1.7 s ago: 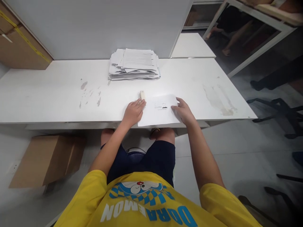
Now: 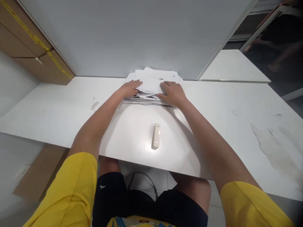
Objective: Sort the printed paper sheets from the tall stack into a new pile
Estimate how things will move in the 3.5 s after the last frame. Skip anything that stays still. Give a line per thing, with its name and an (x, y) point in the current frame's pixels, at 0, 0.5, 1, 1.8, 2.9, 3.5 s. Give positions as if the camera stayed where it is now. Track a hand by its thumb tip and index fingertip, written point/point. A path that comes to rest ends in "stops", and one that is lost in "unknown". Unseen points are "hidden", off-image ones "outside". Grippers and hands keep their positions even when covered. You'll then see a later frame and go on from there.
white paper set with black mark: (151, 84) (146, 81) (142, 66) (104, 134) (119, 154) (124, 154)
bunch of printed paper sheets: (151, 94) (141, 90) (125, 81) (85, 159) (73, 187) (74, 184)
left hand: (138, 92)/(142, 82) (114, 101)/(109, 91) (107, 102)/(106, 97) (70, 138)/(70, 131) (99, 168)/(109, 155) (84, 167)/(91, 149)
right hand: (158, 94)/(159, 87) (153, 89)/(151, 82) (153, 72)/(150, 63) (99, 150)/(108, 135) (122, 178)/(118, 166) (130, 169)/(129, 164)

